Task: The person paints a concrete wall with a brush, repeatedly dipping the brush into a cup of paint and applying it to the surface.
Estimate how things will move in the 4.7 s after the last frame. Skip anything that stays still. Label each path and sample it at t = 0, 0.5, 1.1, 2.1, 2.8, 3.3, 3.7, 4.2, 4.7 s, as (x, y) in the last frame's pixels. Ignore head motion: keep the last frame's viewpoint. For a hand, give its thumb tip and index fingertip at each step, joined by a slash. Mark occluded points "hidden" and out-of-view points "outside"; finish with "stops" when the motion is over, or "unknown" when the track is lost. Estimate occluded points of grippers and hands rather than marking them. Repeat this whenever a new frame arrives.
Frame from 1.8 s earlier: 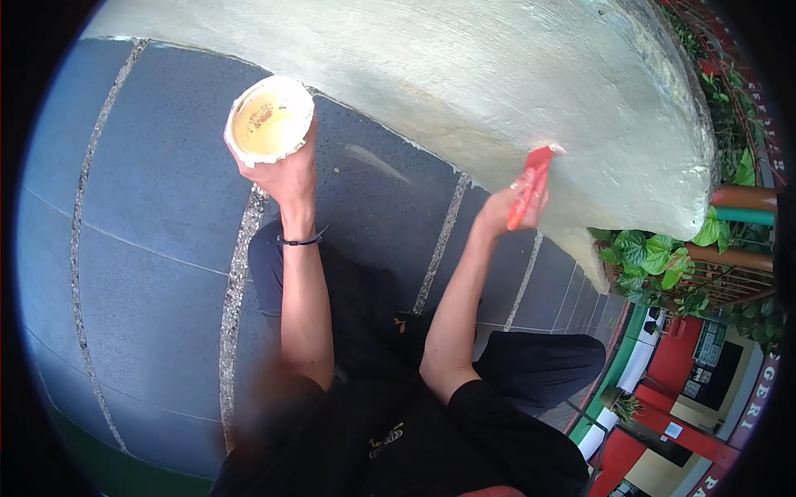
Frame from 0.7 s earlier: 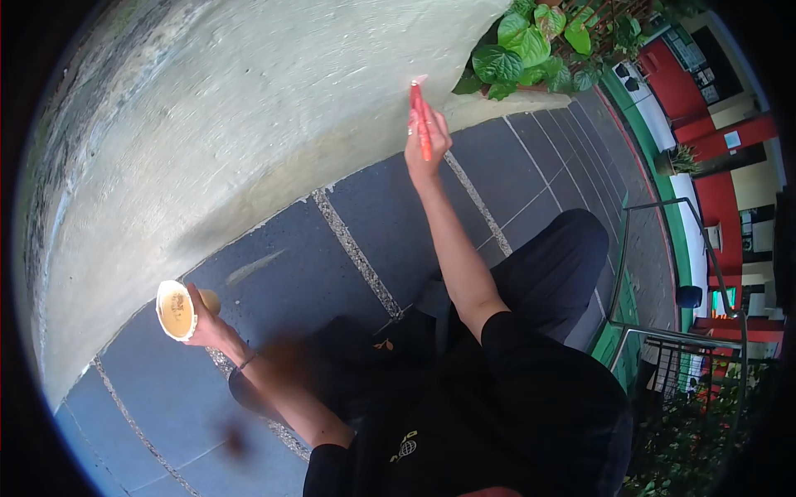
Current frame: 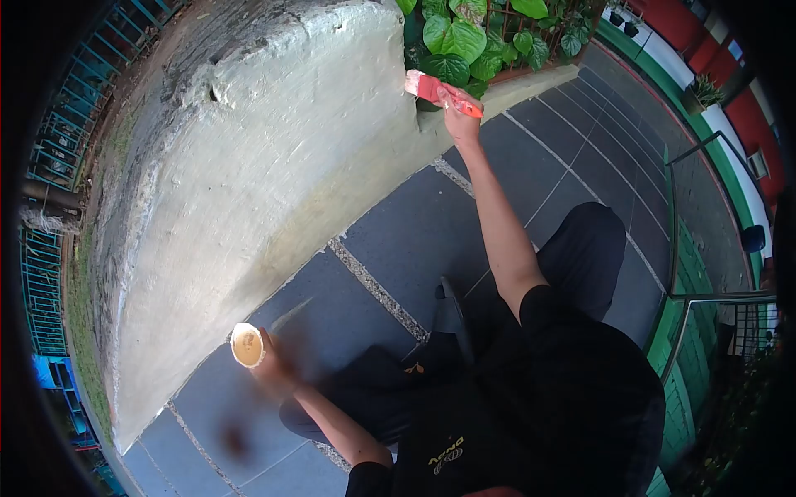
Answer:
paint cup with white-crusted rim: (250, 345) (255, 341) (260, 331) (284, 318) (277, 336) (278, 333) (284, 315) (299, 308) (293, 307)
red-handled paintbrush: (439, 93) (436, 145) (421, 119) (273, 304) (256, 337) (264, 334) (282, 283) (295, 307) (295, 285)
left hand: (260, 329)/(244, 334) (270, 327)/(258, 328) (275, 318)/(255, 320) (300, 314)/(265, 307) (291, 325)/(257, 324) (291, 321)/(256, 323) (301, 312)/(271, 300) (318, 310)/(287, 294) (313, 308)/(283, 293)
right hand: (438, 88)/(439, 83) (444, 138)/(438, 140) (431, 115)/(423, 113) (258, 288)/(264, 289) (247, 344)/(261, 337) (253, 341)/(270, 334) (259, 259)/(286, 272) (278, 309)/(301, 308) (280, 280)/(298, 283)

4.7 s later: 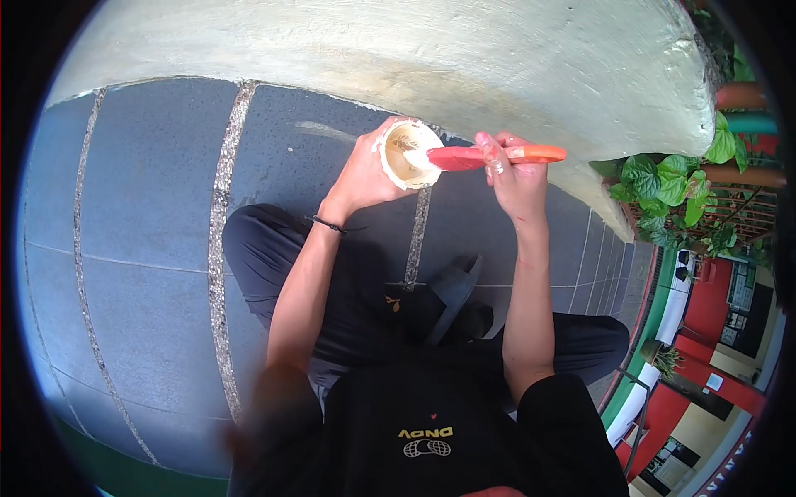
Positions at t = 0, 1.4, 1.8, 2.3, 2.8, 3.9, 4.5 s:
paint cup with white-crusted rim: (409, 154) (363, 143) (349, 132) (159, 177) (114, 199) (124, 199) (115, 196)
red-handled paintbrush: (479, 157) (522, 146) (593, 186) (435, 109) (331, 98) (291, 77) (253, 113)
left hand: (427, 180)/(422, 131) (386, 160)/(362, 116) (374, 152)/(348, 102) (182, 164)/(151, 149) (132, 182)/(110, 182) (142, 186)/(119, 187) (131, 185)/(115, 185)
right hand: (477, 134)/(477, 158) (516, 136)/(535, 130) (592, 176)/(604, 178) (424, 103)/(434, 85) (329, 84)/(331, 70) (286, 75)/(273, 69) (248, 114)/(239, 108)

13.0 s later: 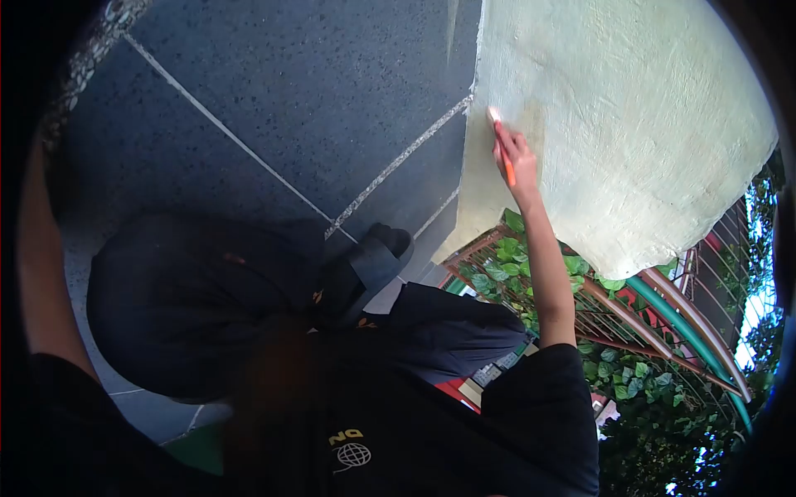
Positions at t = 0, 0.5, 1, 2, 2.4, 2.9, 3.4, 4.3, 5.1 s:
paint cup with white-crusted rim: hidden hidden (508, 215) (486, 245) (475, 280) (479, 280) (476, 279) (564, 183) (520, 176)
red-handled paintbrush: hidden (548, 317) (546, 357) (531, 327) (534, 333) (533, 334) (516, 286) (473, 197) (522, 209)

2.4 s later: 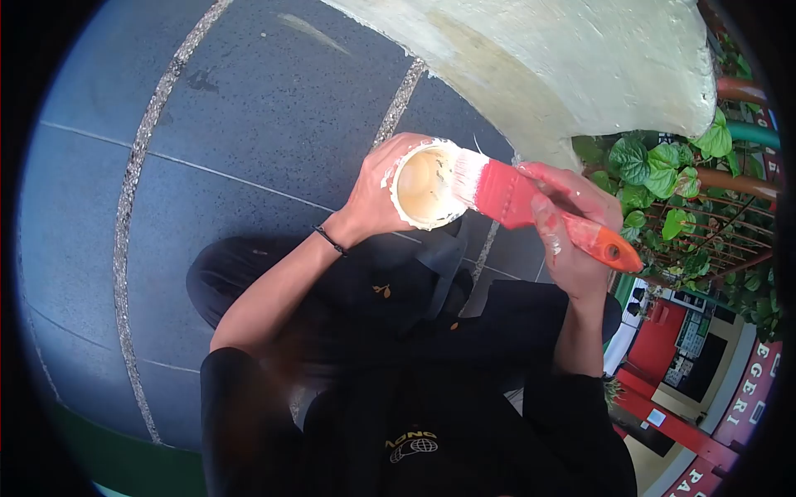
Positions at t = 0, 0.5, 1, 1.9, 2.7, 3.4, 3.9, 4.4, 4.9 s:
paint cup with white-crusted rim: (429, 185) (430, 182) (437, 186) (269, 45) (282, 69) (279, 72) (307, 73) (288, 60) (265, 56)
red-handled paintbrush: (532, 206) (512, 203) (470, 159) (481, 135) (541, 116) (541, 114) (423, 54) (510, 97) (466, 75)
left hand: (443, 206)/(438, 148) (447, 205)/(436, 143) (449, 201)/(452, 153) (323, 60)/(277, 20) (325, 86)/(299, 48) (316, 86)/(290, 51) (341, 94)/(306, 45) (337, 81)/(317, 42) (315, 69)/(288, 38)
right hand: (535, 191)/(531, 161) (520, 207)/(499, 185) (444, 161)/(460, 174) (499, 136)/(489, 134) (537, 107)/(549, 105) (539, 105)/(552, 104) (426, 43)/(443, 31) (500, 82)/(508, 74) (457, 74)/(462, 61)

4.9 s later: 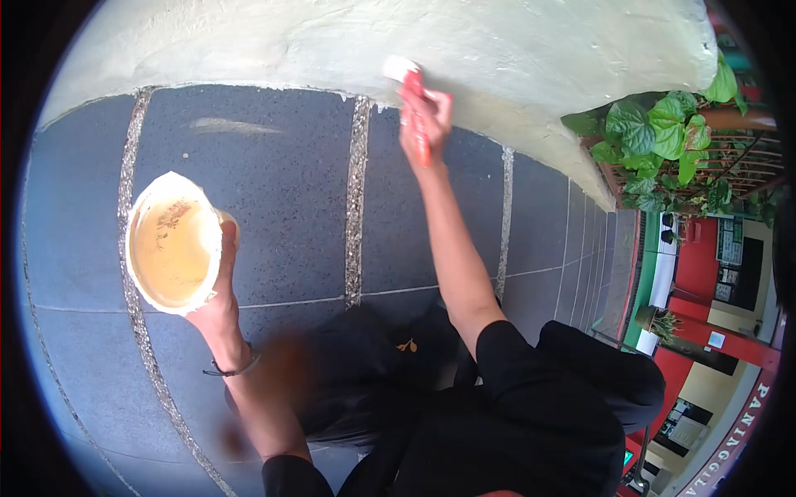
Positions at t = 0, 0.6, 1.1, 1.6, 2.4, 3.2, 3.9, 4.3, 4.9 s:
paint cup with white-crusted rim: (175, 244) (230, 231) (236, 233) (302, 219) (352, 222) (358, 284) (368, 276) (367, 272) (383, 266)
red-handled paintbrush: (414, 104) (475, 118) (571, 143) (551, 148) (539, 157) (521, 334) (406, 305) (386, 302) (443, 275)
left hand: (230, 224)/(185, 205) (274, 225)/(210, 196) (282, 231)/(214, 198) (339, 219)/(295, 182) (388, 235)/(349, 189) (394, 277)/(336, 244) (415, 286)/(354, 235) (410, 278)/(354, 232) (421, 287)/(386, 231)
right hand: (404, 106)/(403, 91) (468, 111)/(471, 98) (564, 138)/(568, 129) (567, 145)/(567, 140) (549, 152)/(546, 149) (574, 356)/(549, 294) (368, 326)/(389, 295) (349, 322)/(370, 292) (400, 289)/(434, 265)

